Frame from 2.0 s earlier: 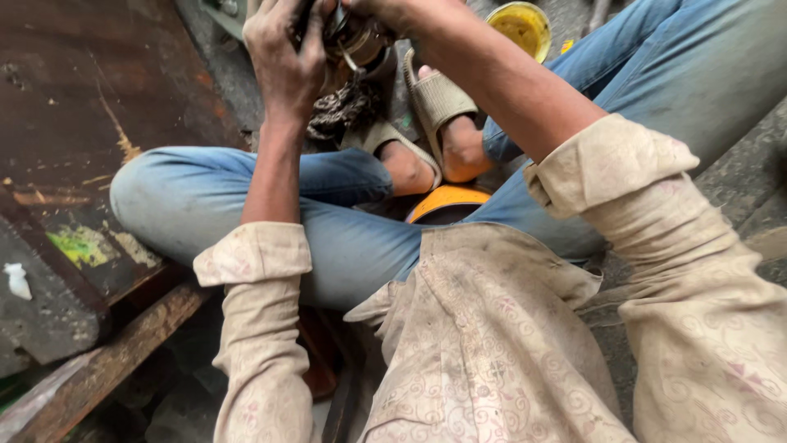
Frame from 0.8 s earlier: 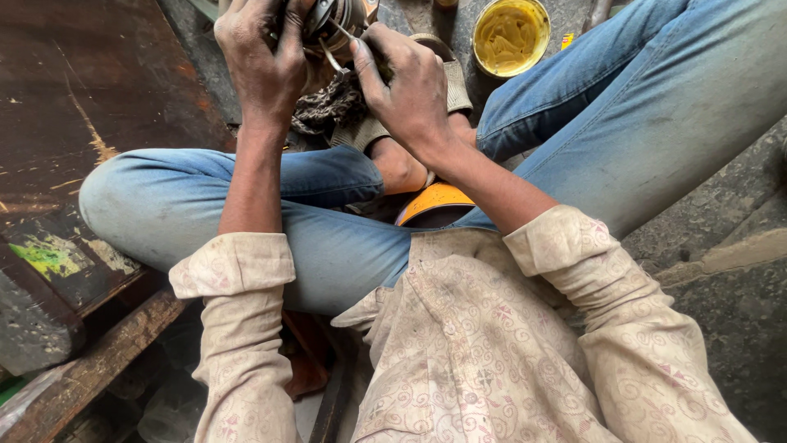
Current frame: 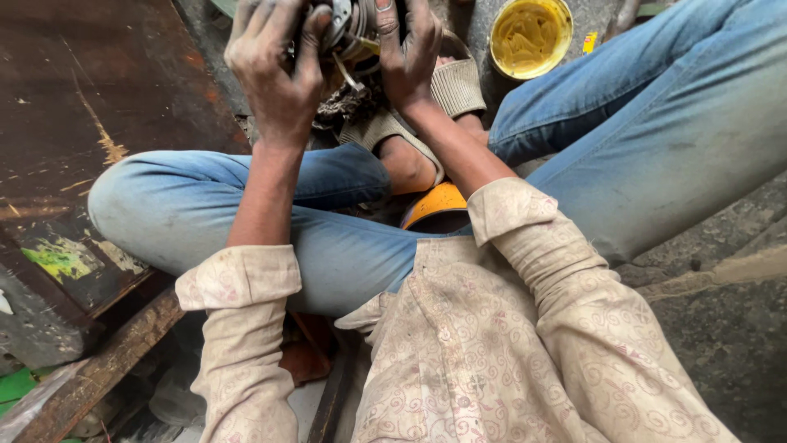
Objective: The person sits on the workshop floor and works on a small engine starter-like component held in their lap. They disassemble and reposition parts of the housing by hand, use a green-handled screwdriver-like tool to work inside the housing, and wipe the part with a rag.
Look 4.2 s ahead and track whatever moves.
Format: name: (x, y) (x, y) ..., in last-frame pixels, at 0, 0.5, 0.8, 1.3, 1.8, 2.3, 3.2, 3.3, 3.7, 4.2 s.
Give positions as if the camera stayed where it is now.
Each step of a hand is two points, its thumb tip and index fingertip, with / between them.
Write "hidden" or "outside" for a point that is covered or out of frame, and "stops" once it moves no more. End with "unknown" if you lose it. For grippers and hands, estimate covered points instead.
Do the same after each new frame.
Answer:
metal starter motor: (344, 31) (340, 23) (340, 12) (341, 11) (344, 7) (343, 12) (345, 20) stops
left hand: (322, 9)/outside (324, 5)/outside (325, 1)/outside outside outside outside outside outside (316, 0)/outside (317, 2)/(315, 7)
right hand: (382, 1)/outside outside (391, 4)/outside outside (362, 98)/(359, 73) (353, 66)/(356, 50) (355, 48)/(355, 40) (354, 46)/(354, 39) (352, 42)/(347, 43) (352, 43)/(351, 47)

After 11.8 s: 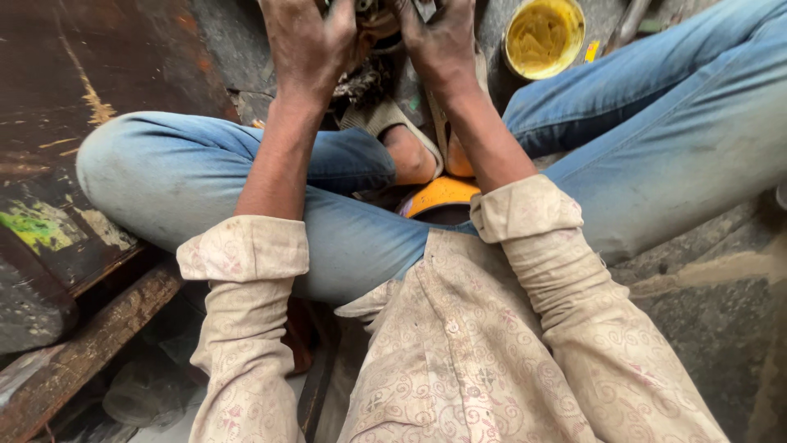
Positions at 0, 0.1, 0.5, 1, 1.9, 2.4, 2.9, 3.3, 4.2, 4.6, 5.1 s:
metal starter motor: hidden (380, 2) outside outside outside stops
yellow-handled screwdriver: hidden hidden (464, 11) (473, 9) (489, 4) stops

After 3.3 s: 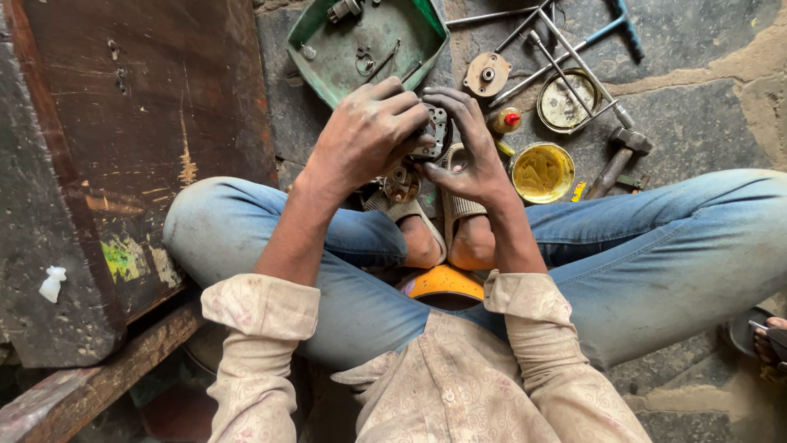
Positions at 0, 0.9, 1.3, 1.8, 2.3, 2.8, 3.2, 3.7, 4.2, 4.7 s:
dirty patterned rag: (366, 194) (366, 194) (366, 194) (366, 194) (366, 194) (366, 194) (347, 170) (282, 154) (192, 119) (143, 173)
left hand: (432, 141)/(415, 120) (431, 141)/(417, 120) (433, 138)/(415, 122) (424, 139)/(412, 120) (393, 84)/(394, 54) (387, 156)/(354, 145) (338, 126)/(348, 146) (271, 81)/(275, 95) (258, 24)/(242, 38) (301, 91)/(299, 83)
right hand: (422, 166)/(427, 96) (416, 167)/(429, 100) (419, 160)/(426, 100) (416, 161)/(427, 96) (443, 142)/(447, 87) (474, 112)/(459, 82) (491, 100)/(465, 82) (521, 89)/(484, 81) (521, 88)/(491, 81) (529, 85)/(506, 83)

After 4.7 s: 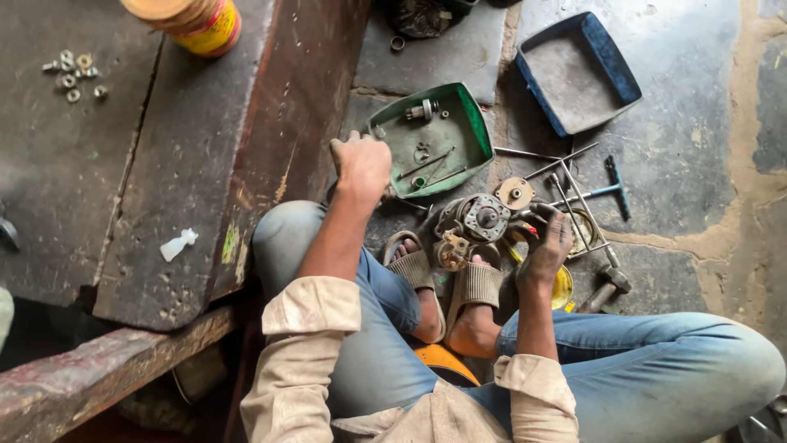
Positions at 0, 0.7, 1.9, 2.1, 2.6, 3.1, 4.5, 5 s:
dirty patterned rag: (350, 191) (338, 214) (338, 214) (338, 214) (358, 219) (370, 184) (347, 227) (347, 227)
tan round metal end cap: (514, 193) (515, 196) (482, 167) (396, 91) (399, 92) (389, 108) (335, 132) (343, 134)
left hand: (378, 164)/(378, 158) (434, 197)/(427, 183) (501, 233)/(505, 155) (429, 124)/(371, 35) (413, 96)/(390, 55) (404, 112)/(404, 83) (327, 129)/(340, 123) unknown
right hand: (562, 215)/(542, 208) (515, 205)/(533, 185) (508, 254)/(513, 215) (361, 222)/(375, 207) (375, 177)/(377, 171) (407, 105)/(407, 97) (694, 399)/(691, 399) (581, 377)/(581, 378)

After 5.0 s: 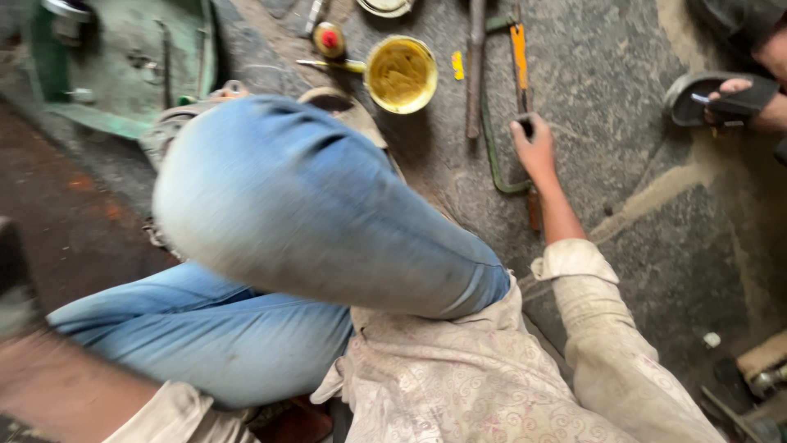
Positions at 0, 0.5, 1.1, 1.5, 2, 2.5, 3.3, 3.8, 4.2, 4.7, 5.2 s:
tan round metal end cap: outside outside outside outside (40, 244) (93, 231) outside outside outside (34, 333) (37, 325)
thin green hacksaw blade: hidden hidden hidden hidden hidden outside hidden hidden (64, 326) outside outside
right hand: (511, 115)/(513, 113) (478, 97)/(479, 90) (464, 24)/(469, 23) outside unknown

